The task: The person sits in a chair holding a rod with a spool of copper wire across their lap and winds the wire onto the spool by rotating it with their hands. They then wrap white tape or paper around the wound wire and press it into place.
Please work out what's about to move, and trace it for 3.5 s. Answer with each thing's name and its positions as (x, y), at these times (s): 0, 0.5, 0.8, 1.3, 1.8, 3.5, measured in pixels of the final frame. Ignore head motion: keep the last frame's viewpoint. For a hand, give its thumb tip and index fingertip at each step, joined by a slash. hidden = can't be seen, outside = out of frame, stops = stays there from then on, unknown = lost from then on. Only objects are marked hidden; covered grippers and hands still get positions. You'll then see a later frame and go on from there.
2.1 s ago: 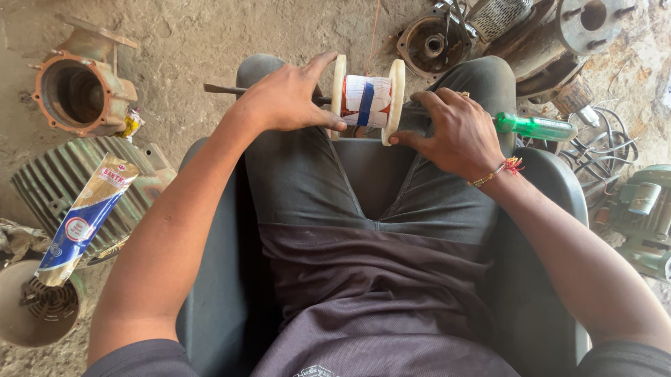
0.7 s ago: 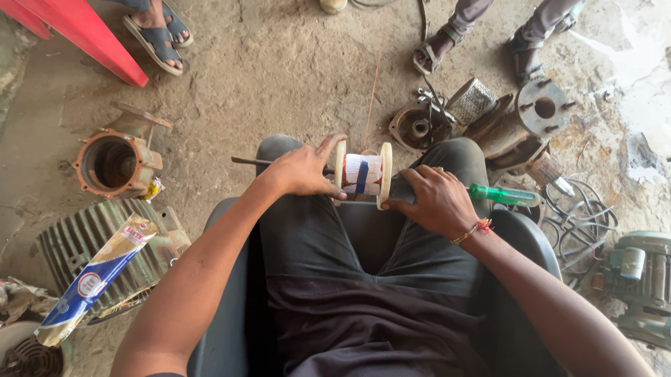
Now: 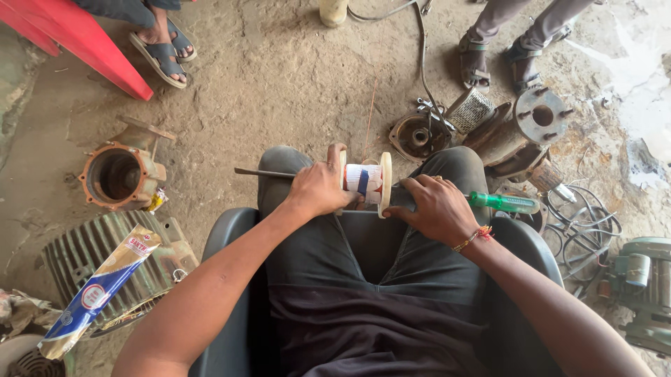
left hand: (359, 199)/(337, 144) (359, 199)/(339, 142) (369, 202)/(341, 146) (358, 203)/(342, 147) (359, 202)/(345, 149) (362, 206)/(349, 151)

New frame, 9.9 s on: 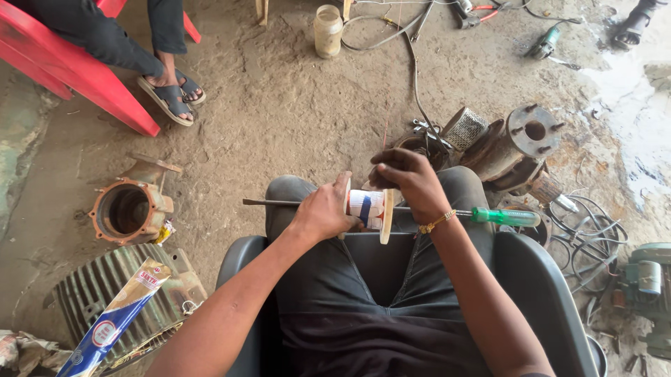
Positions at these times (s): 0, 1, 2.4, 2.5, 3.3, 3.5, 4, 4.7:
left hand: (357, 225)/(342, 170) (360, 230)/(344, 169) (360, 227)/(345, 169) (361, 226)/(345, 169) (360, 222)/(339, 165) (361, 225)/(341, 166) (352, 238)/(333, 178) (345, 245)/(336, 175)
right hand: (381, 165)/(375, 161) (438, 152)/(429, 149) (396, 175)/(396, 176) (396, 176)/(395, 176) (394, 180)/(394, 177) (399, 178)/(400, 172) (404, 236)/(394, 179) (396, 193)/(394, 178)

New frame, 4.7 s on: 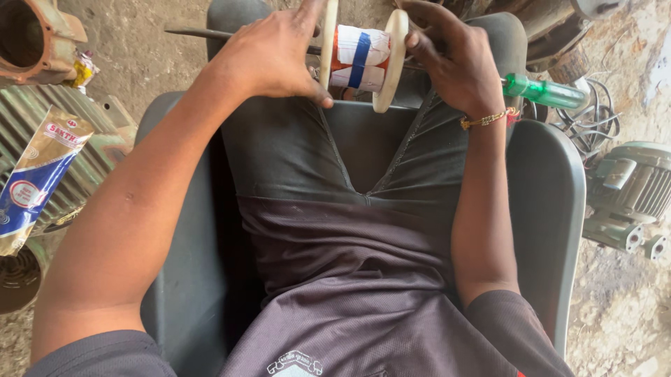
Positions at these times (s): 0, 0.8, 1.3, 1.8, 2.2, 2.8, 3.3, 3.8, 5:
cream spool of copper wire with white paper and blue tape: (362, 59) (362, 52) (361, 53) (359, 54) (358, 44) stops
long screwdriver with green handle: (393, 62) (389, 55) (388, 54) (393, 61) (400, 55) (400, 53) stops
left hand: (323, 106)/outside (346, 30)/outside (341, 7)/outside (335, 26)/outside (324, 84)/outside (331, 79)/outside (327, 78)/outside (329, 79)/outside (324, 83)/(313, 13)
right hand: (408, 33)/(410, 5) (412, 30)/(418, 18) (407, 36)/(411, 21) (402, 47)/(411, 0) (399, 38)/outside (388, 60)/outside (387, 55)/outside (385, 67)/outside (399, 30)/outside

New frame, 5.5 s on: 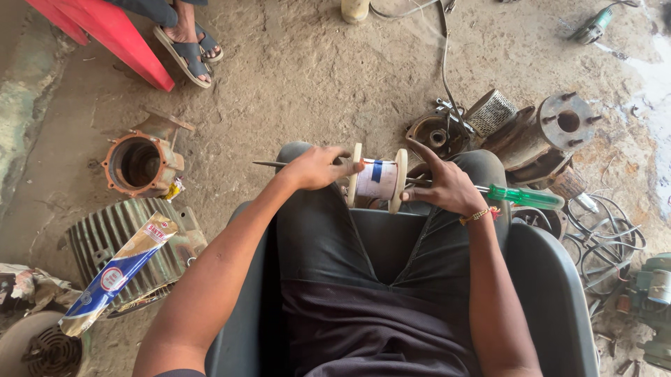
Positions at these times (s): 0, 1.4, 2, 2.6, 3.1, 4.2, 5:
left hand: (361, 170)/(346, 153) (348, 207)/(344, 168) (346, 209)/(338, 172) (357, 165)/(341, 152) (357, 203)/(340, 160) (344, 212)/(348, 167) (357, 215)/(342, 158)
right hand: (400, 200)/(409, 137) (402, 212)/(410, 136) (395, 209)/(414, 136) (416, 157)/(431, 128) (397, 200)/(409, 143) (400, 219)/(410, 182) (400, 212)/(404, 169)

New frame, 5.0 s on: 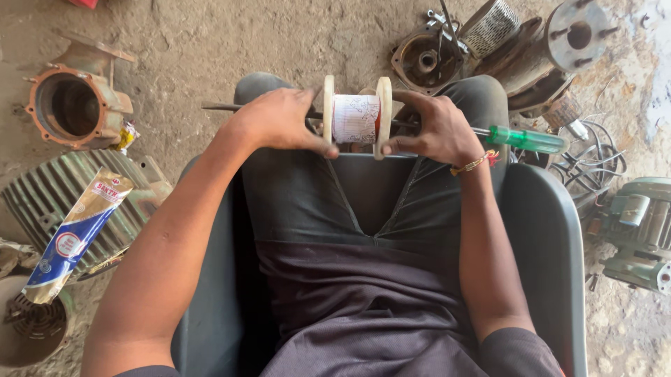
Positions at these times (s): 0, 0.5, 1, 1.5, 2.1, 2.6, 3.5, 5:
cream spool of copper wire with white paper and blue tape: (355, 118) (357, 119) (358, 120) (359, 124) (361, 121) (358, 132) (356, 125) (359, 123)
left hand: (335, 157)/(314, 86) (334, 148)/(315, 91) (335, 133)/(324, 74) (335, 141)/(328, 69) (338, 174)/(336, 83) (342, 178)/(350, 93) stops
right hand: (385, 152)/(390, 98) (386, 129)/(397, 74) (390, 137)/(392, 73) (413, 138)/(398, 115) (371, 139)/(379, 90) (361, 155)/(366, 109) (358, 144)/(364, 102) (359, 146)/(365, 105)

